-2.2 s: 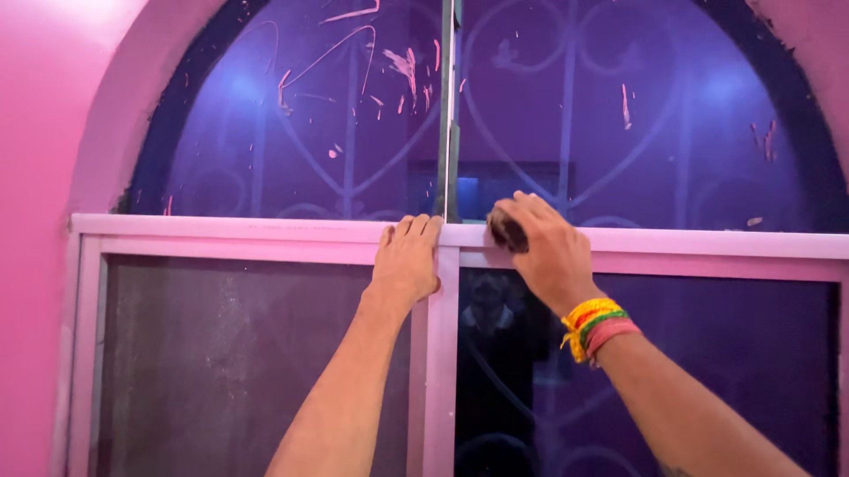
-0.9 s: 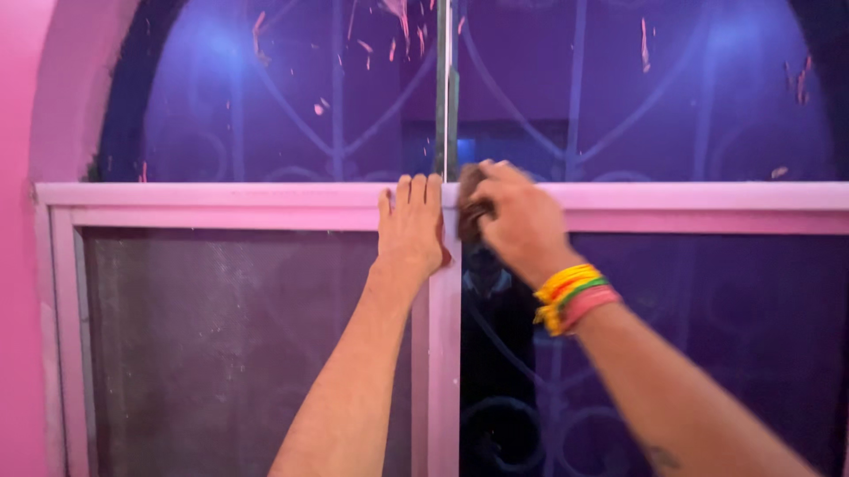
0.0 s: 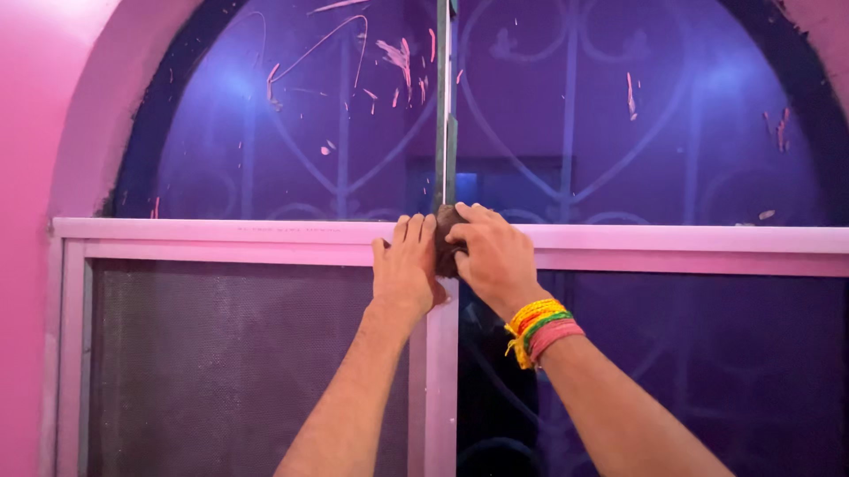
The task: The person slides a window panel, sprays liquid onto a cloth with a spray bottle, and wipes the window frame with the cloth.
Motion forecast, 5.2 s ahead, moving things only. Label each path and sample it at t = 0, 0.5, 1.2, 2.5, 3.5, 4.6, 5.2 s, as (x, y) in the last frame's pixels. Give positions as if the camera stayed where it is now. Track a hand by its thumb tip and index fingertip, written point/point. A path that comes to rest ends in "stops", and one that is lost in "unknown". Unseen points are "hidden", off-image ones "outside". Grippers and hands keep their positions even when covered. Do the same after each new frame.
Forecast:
dark brown cloth: (448, 240) (528, 245) (532, 248) (522, 248) (544, 251) (464, 245) (470, 245)
right hand: (467, 249)/(457, 239) (536, 258)/(527, 243) (545, 254)/(537, 243) (538, 251)/(526, 239) (551, 249)/(541, 237) (478, 250)/(472, 238) (479, 250)/(474, 240)

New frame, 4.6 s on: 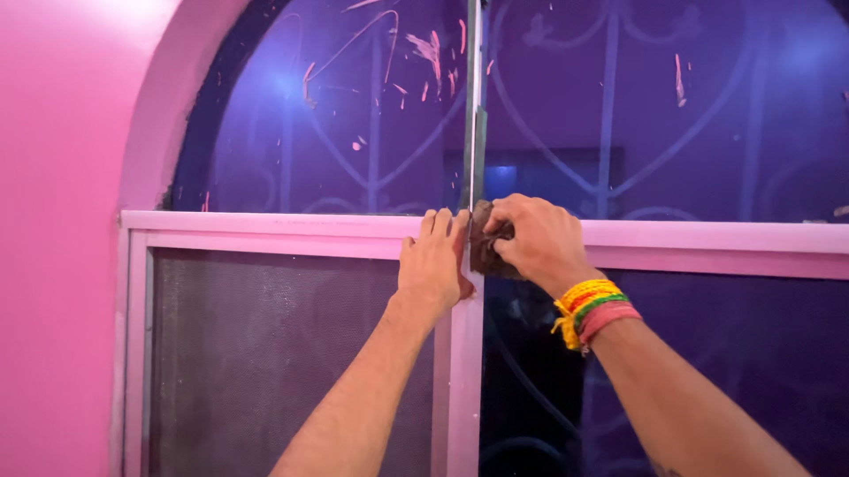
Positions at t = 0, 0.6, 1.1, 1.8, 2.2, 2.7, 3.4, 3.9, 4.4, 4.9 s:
dark brown cloth: (488, 238) (495, 239) (562, 242) (490, 257) (475, 268) (510, 273) (517, 273) (509, 279) (502, 275) (518, 279)
left hand: (468, 293)/(464, 212) (469, 293)/(465, 215) (470, 297)/(464, 214) (464, 317)/(463, 212) (453, 317)/(459, 217) (483, 321)/(457, 212) (473, 317)/(459, 212) (473, 313)/(454, 210) (478, 317)/(461, 210) (497, 318)/(491, 208)
right hand: (503, 244)/(497, 231) (503, 243)/(499, 234) (572, 263)/(567, 249) (491, 280)/(482, 255) (466, 289)/(458, 263) (519, 294)/(504, 268) (521, 291)/(508, 266) (531, 287)/(517, 259) (521, 281)/(509, 255) (539, 282)/(527, 258)

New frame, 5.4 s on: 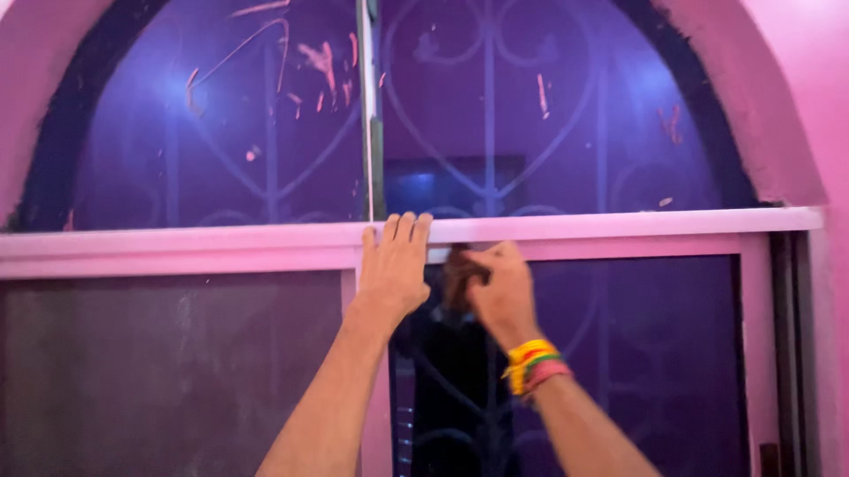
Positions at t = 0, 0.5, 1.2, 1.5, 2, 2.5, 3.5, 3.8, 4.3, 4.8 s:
dark brown cloth: (460, 276) (471, 280) (534, 275) (529, 271) (593, 271) (570, 272) (656, 269) (604, 273) (675, 267) (706, 267)
left hand: (416, 280)/(424, 216) (424, 289)/(425, 217) (479, 272)/(495, 213) (492, 283)/(494, 211) (522, 306)/(496, 211) (514, 308)/(496, 211) (569, 280)/(572, 210) (577, 273)/(585, 208) (611, 271)/(609, 212) (659, 265)/(670, 209)
right hand: (477, 277)/(468, 255) (486, 280)/(476, 258) (551, 277)/(545, 251) (548, 270)/(540, 245) (614, 269)/(608, 242) (587, 269)/(579, 246) (682, 266)/(677, 241) (622, 272)/(611, 245) (701, 266)/(700, 239) (729, 272)/(718, 240)

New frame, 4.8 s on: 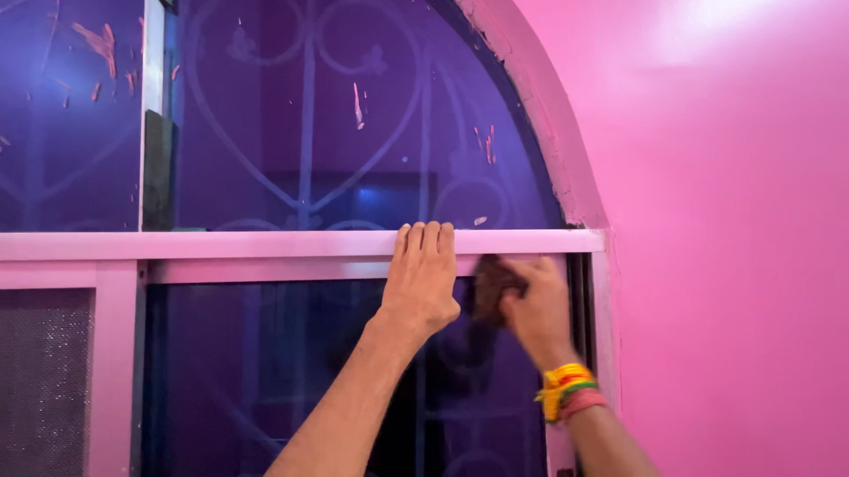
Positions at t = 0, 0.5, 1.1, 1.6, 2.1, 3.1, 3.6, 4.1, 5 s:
dark brown cloth: (495, 288) (478, 285) (554, 286) (551, 297) (552, 288) (544, 337) (542, 319) (526, 289) (284, 289)
left hand: (438, 285)/(445, 226) (446, 301)/(449, 228) (452, 295)/(455, 229) (489, 327)/(498, 289) (482, 321)/(490, 285) (467, 345)/(481, 288) (464, 320)/(471, 275) (401, 284)/(422, 242) (164, 305)/(147, 231)
right hand: (514, 292)/(506, 260) (490, 291)/(487, 259) (572, 284)/(566, 257) (567, 304)/(564, 276) (564, 288)/(567, 259) (557, 340)/(557, 311) (560, 319)/(557, 291) (540, 292)/(549, 261) (297, 297)/(303, 264)

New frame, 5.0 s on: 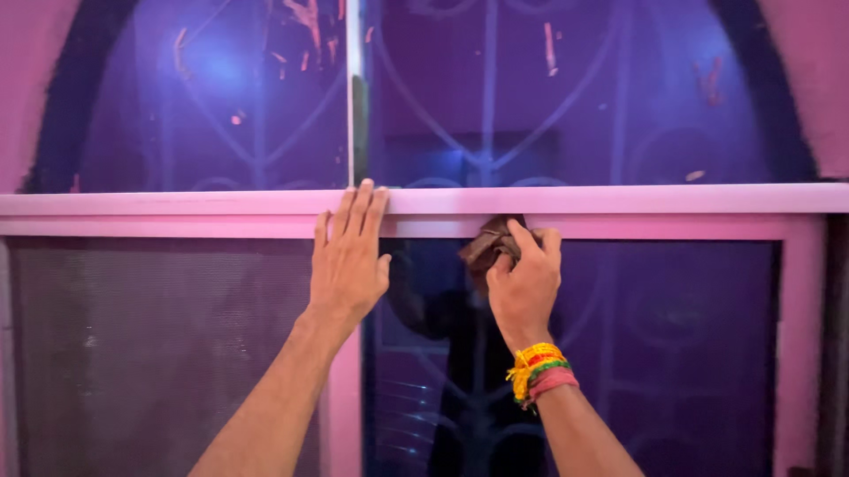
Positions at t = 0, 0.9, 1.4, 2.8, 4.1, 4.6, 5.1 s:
dark brown cloth: (492, 246) (372, 242) (381, 251) (387, 252) (392, 244) (420, 251) (390, 250)
left hand: (388, 257)/(380, 189) (356, 264)/(344, 195) (347, 320)/(344, 200) (346, 273)/(350, 186) (355, 283)/(351, 186) stops
right hand: (505, 255)/(512, 222) (359, 259)/(374, 221) (396, 266)/(386, 227) (398, 256)/(379, 231) (404, 264)/(383, 233) (427, 262)/(410, 235) (398, 268)/(384, 249)

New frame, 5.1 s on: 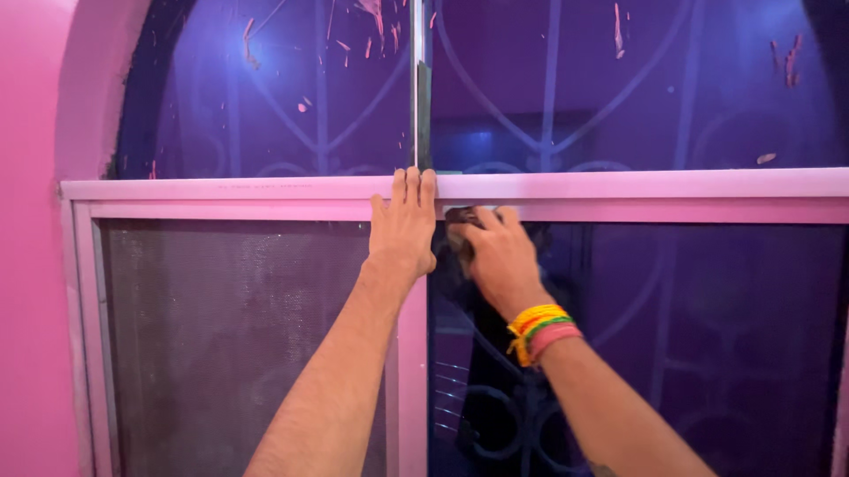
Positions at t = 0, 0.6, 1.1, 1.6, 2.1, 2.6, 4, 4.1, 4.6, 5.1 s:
dark brown cloth: (460, 232) (447, 224) (470, 231) (487, 231) (442, 215) (500, 232) (461, 233) (476, 235) (442, 221) (508, 237)
right hand: (467, 249)/(454, 231) (451, 248)/(437, 227) (483, 242)/(465, 226) (501, 244)/(483, 228) (446, 241)/(438, 234) (516, 245)/(496, 231) (472, 240)/(460, 235) (492, 248)/(477, 238) (448, 243)/(442, 230) (523, 246)/(509, 234)

